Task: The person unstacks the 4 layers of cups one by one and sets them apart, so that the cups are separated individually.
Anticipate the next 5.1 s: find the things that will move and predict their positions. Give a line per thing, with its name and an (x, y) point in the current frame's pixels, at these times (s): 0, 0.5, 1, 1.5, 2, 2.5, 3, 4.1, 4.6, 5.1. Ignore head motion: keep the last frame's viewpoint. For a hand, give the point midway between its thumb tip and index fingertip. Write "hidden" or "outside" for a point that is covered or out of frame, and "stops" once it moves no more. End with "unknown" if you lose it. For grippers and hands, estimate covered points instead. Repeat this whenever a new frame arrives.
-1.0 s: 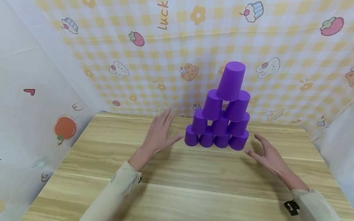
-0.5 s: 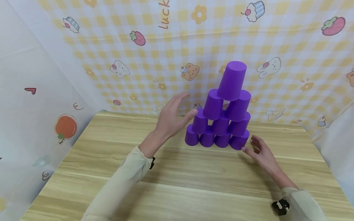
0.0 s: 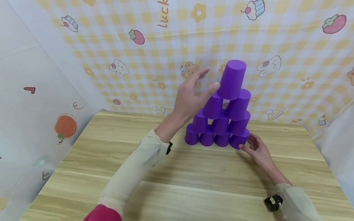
purple plastic cup: (232, 79) (232, 79) (232, 79) (234, 77) (224, 65) (189, 65) (164, 90) (150, 122) stops
left hand: (212, 76) (232, 69) (238, 66) (235, 67) (226, 55) (191, 57) (163, 84) (148, 120) (147, 123) (147, 117)
right hand: (245, 139) (243, 138) (240, 138) stops

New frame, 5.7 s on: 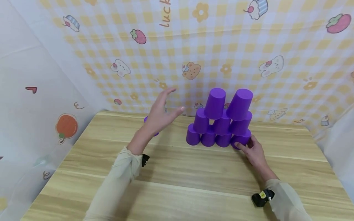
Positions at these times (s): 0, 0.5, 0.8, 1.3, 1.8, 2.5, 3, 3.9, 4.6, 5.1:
purple plastic cup: (215, 104) (215, 104) (215, 103) (210, 95) (189, 88) (152, 88) (137, 93) (132, 115) (136, 121) (137, 123)
left hand: (178, 97) (212, 98) (216, 98) (207, 89) (185, 83) (145, 82) (130, 87) (125, 111) (130, 119) (133, 120)

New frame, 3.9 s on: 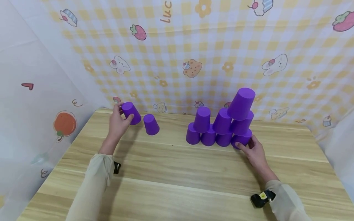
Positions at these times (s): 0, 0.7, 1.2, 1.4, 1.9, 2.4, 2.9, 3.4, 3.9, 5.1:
purple plastic cup: (132, 114) (136, 120) stops
purple plastic cup: (242, 103) (242, 103) (242, 103) (242, 103) (242, 103) (242, 103) (242, 103) (242, 103) (242, 101) (169, 90)
left hand: (124, 109) (130, 117) (132, 119) (131, 119) (124, 110) (158, 90) (212, 93) (243, 93) (247, 94) (168, 82)

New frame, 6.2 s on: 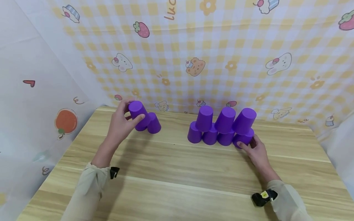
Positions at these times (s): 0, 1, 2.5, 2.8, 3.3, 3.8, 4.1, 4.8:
purple plastic cup: (139, 114) (137, 130) hidden (141, 129) stops
purple plastic cup: (204, 118) (204, 118) (204, 118) (204, 118) (204, 118) (207, 117) (205, 117) (176, 115)
left hand: (136, 108) (133, 126) (157, 112) (183, 111) (203, 112) (206, 112) (204, 112) (173, 111)

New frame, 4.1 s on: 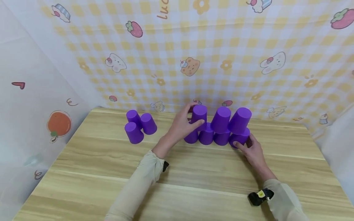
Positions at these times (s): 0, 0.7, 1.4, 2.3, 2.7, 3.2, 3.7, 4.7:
purple plastic cup: (199, 118) (169, 116) (153, 127) (145, 134) stops
left hand: (200, 112) (168, 112) (150, 124) (141, 131) (141, 129) (154, 121) (180, 116) (222, 113)

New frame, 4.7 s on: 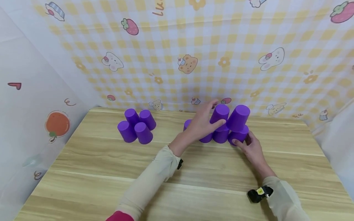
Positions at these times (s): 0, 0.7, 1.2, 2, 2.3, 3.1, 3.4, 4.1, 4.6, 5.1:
purple plastic cup: (220, 117) (220, 117) (207, 113) (136, 112) (113, 119) (107, 129) (111, 135) stops
left hand: (220, 111) (222, 112) (209, 107) (133, 106) (106, 113) (100, 125) (104, 131) (99, 118) (129, 104) (190, 104)

